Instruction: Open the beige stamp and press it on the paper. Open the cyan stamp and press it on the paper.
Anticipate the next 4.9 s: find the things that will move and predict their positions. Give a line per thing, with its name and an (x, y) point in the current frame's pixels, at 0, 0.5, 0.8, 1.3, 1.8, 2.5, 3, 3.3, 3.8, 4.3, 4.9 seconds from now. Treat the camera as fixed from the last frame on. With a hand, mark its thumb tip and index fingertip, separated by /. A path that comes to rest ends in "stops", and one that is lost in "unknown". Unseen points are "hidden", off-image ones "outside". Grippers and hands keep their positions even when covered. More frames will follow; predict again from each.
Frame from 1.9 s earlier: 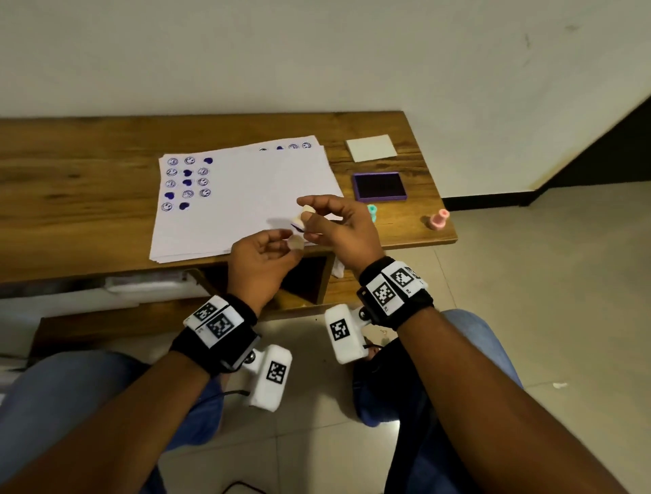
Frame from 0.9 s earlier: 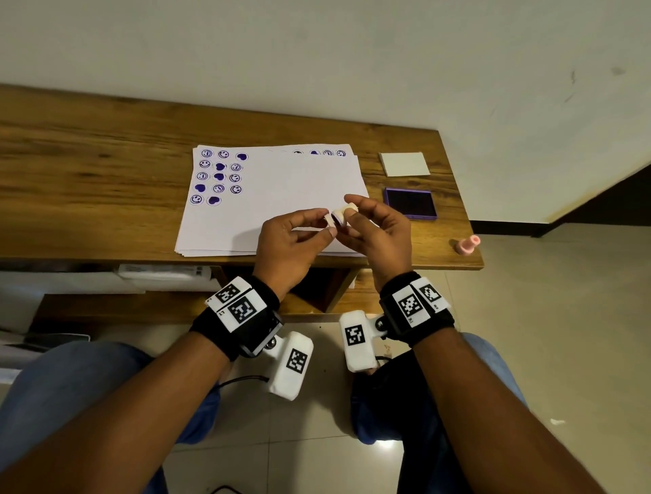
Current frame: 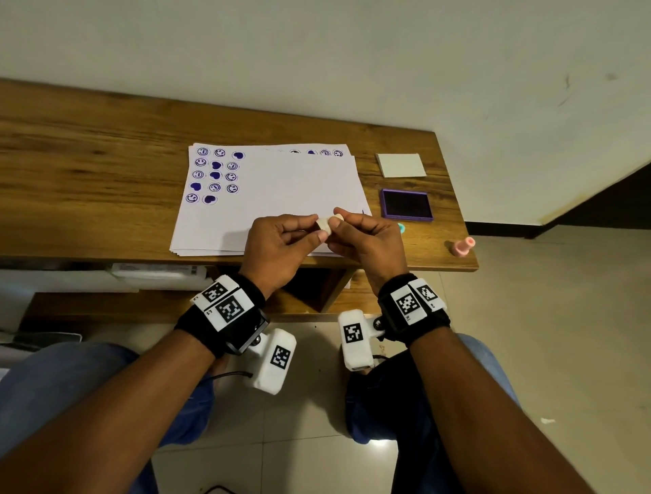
beige stamp: (333, 221) (377, 226) (456, 221) (468, 227) (463, 228) (456, 229) (456, 229) (456, 229) hidden hidden hidden
cyan stamp: (401, 228) (401, 228) (401, 228) (401, 228) (401, 228) (341, 235) (334, 223) (374, 208) (415, 196) (428, 196) (431, 196)
cyan stamp cap: hidden hidden hidden hidden hidden (335, 236) (325, 223) (326, 233) (375, 255) (395, 239) (392, 243)
left hand: (323, 234)/(316, 213) (339, 257)/(336, 232) (367, 269)/(369, 254) (382, 263)/(376, 237) (375, 252)/(374, 232) (348, 247)/(338, 216) (331, 231)/(326, 209) (331, 244)/(329, 219) (384, 263)/(382, 241) (401, 247)/(400, 229) (402, 238)/(388, 219)
right hand: (335, 223)/(333, 214) (367, 227)/(371, 211) (443, 219)/(450, 207) (454, 222)/(461, 214) (413, 217)/(424, 200) (347, 221)/(345, 223) (344, 215)/(341, 207) (379, 200)/(381, 193) (412, 197)/(421, 183) (427, 196)/(434, 184) (427, 198)/(438, 186)

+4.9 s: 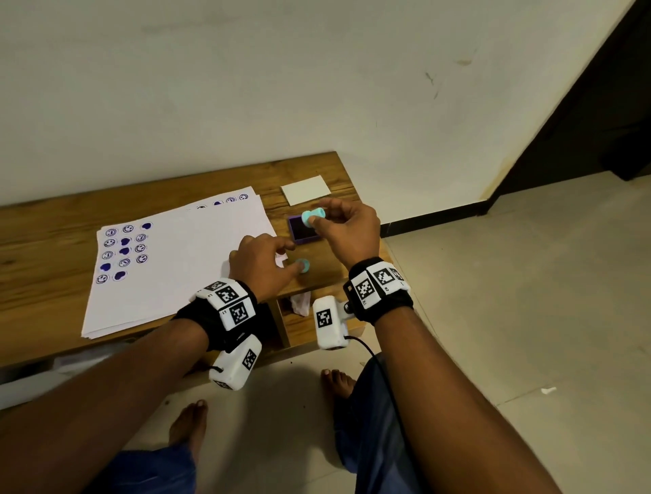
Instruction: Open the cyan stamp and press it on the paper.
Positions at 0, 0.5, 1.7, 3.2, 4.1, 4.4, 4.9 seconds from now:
cyan stamp: (313, 215) (317, 212) (310, 226) (135, 260) (131, 262) (132, 261) (131, 268)
left hand: (305, 259)/(292, 245) (298, 240)/(290, 210) (303, 248)/(293, 230) (114, 300)/(80, 291) (125, 304)/(95, 293) (128, 304)/(99, 293) (129, 304)/(102, 293)
right hand: (311, 218)/(321, 203) (316, 211)/(321, 198) (307, 235)/(313, 217) (128, 267)/(136, 252) (123, 268)/(133, 253) (123, 266)/(133, 252) (124, 272)/(133, 259)

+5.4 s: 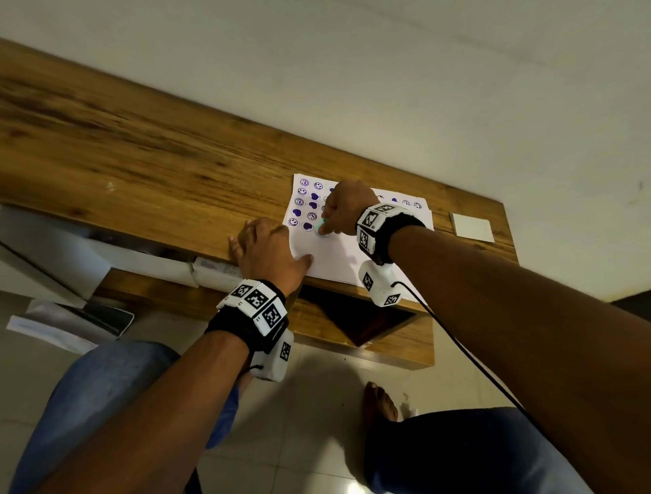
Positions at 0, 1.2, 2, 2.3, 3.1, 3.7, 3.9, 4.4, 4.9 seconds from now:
cyan stamp: (320, 226) (371, 222) (491, 291) (497, 291) (499, 287) (440, 273) (436, 270) (440, 269) (431, 271)
cyan stamp cap: (455, 298) (455, 298) (455, 298) (456, 297) (431, 295) (404, 281) (407, 277) (413, 282) (413, 277)
left hand: (311, 254)/(288, 231) (306, 246)/(288, 231) (430, 305)/(432, 286) (461, 310)/(461, 286) (443, 305)/(444, 287) (417, 290)/(412, 265) (423, 285)/(412, 256) (429, 293)/(405, 279) (429, 287)/(408, 271)
right hand: (320, 233)/(329, 223) (365, 222)/(372, 213) (487, 292)/(493, 283) (495, 290)/(501, 283) (500, 286)/(507, 277) (442, 271)/(447, 260) (436, 268)/(445, 253) (438, 268)/(451, 262) (433, 272)/(442, 264)

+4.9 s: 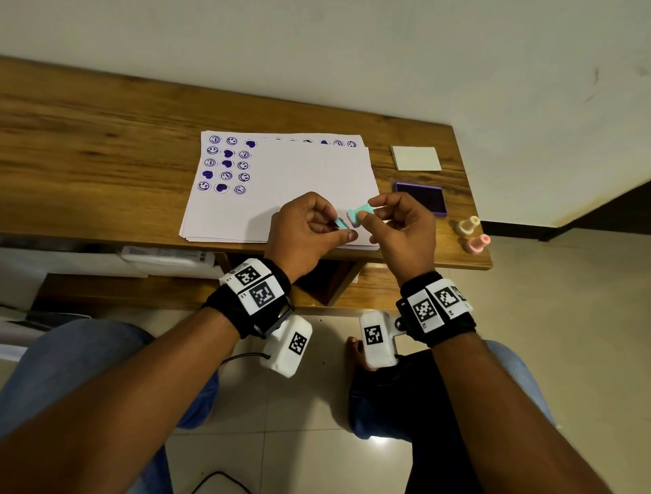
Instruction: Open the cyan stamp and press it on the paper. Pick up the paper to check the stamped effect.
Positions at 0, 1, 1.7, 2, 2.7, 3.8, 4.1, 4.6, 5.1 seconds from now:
cyan stamp: (360, 213) (352, 218) (350, 213) (346, 220) (439, 219) (468, 206) stops
left hand: (356, 231)/(334, 217) (354, 231)/(343, 206) (355, 222)/(349, 214) (354, 227)/(344, 223) (412, 245)/(405, 231) (435, 259)/(434, 240) (412, 256)/(409, 239) (208, 202)/(194, 188) (207, 229)/(198, 212)
right hand: (361, 213)/(371, 203) (354, 218)/(358, 211) (347, 227)/(355, 200) (346, 234)/(347, 208) (439, 216)/(448, 202) (462, 201)/(474, 196) (483, 176)/(485, 178) (369, 198)/(384, 203) (340, 203)/(375, 213)

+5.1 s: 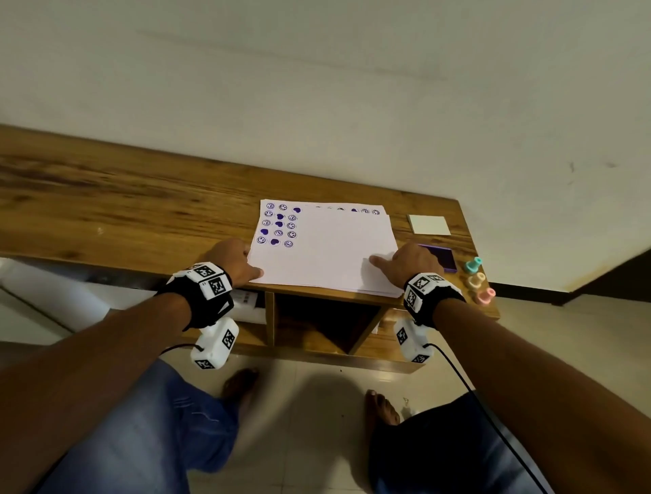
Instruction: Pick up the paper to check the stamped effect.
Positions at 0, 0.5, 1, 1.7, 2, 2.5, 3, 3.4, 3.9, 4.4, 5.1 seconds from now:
white paper sheet with three stamped columns: (323, 245) (324, 244) (321, 238) (326, 244) (329, 233) (359, 197) (376, 225) (385, 183) (429, 37) outside outside
left hand: (262, 273)/(255, 259) (262, 273)/(247, 253) (263, 273)/(247, 262) (263, 273)/(248, 256) (261, 268)/(259, 257) (260, 207)/(261, 198) (269, 226)/(272, 215) (260, 195)/(261, 168) (266, 66)/(261, 59) outside (268, 27)/(255, 29)
right hand: (368, 256)/(396, 266) (358, 267)/(386, 267) (371, 231)/(403, 218) (384, 235)/(390, 239) (392, 227)/(405, 238) (457, 177)/(457, 183) (475, 205)/(485, 215) (515, 185)/(514, 186) (600, 40)/(599, 52) outside outside

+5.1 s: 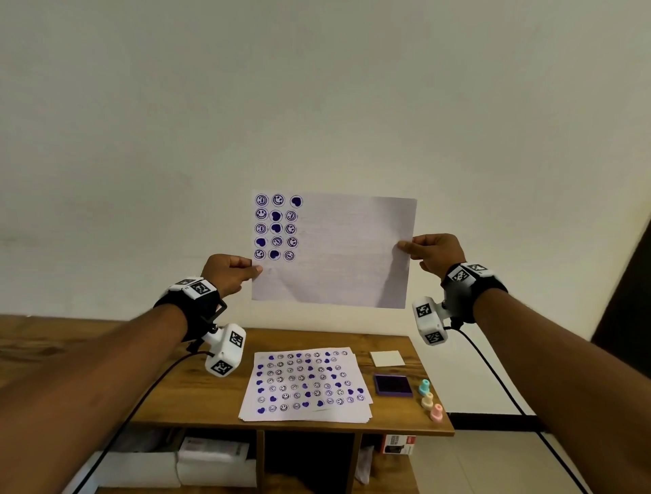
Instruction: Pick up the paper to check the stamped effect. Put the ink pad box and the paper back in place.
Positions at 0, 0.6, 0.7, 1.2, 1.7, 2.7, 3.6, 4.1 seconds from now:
white paper sheet with three stamped columns: (332, 250) (337, 260) (339, 261) (334, 269) (329, 268) (323, 281) (312, 360) (303, 384)
left hand: (261, 267)/(255, 267) (266, 279)/(259, 279) (265, 279)/(261, 280) (262, 287)/(258, 289) (256, 288)/(252, 291) (252, 303)/(247, 303) (250, 378)/(245, 379) (247, 397)/(242, 397)
right hand: (399, 243)/(406, 247) (402, 254)/(410, 259) (403, 255)/(410, 260) (407, 257)/(409, 257) (400, 257)/(402, 256) (392, 269)/(394, 269) (366, 341)/(372, 343) (350, 371)/(363, 371)

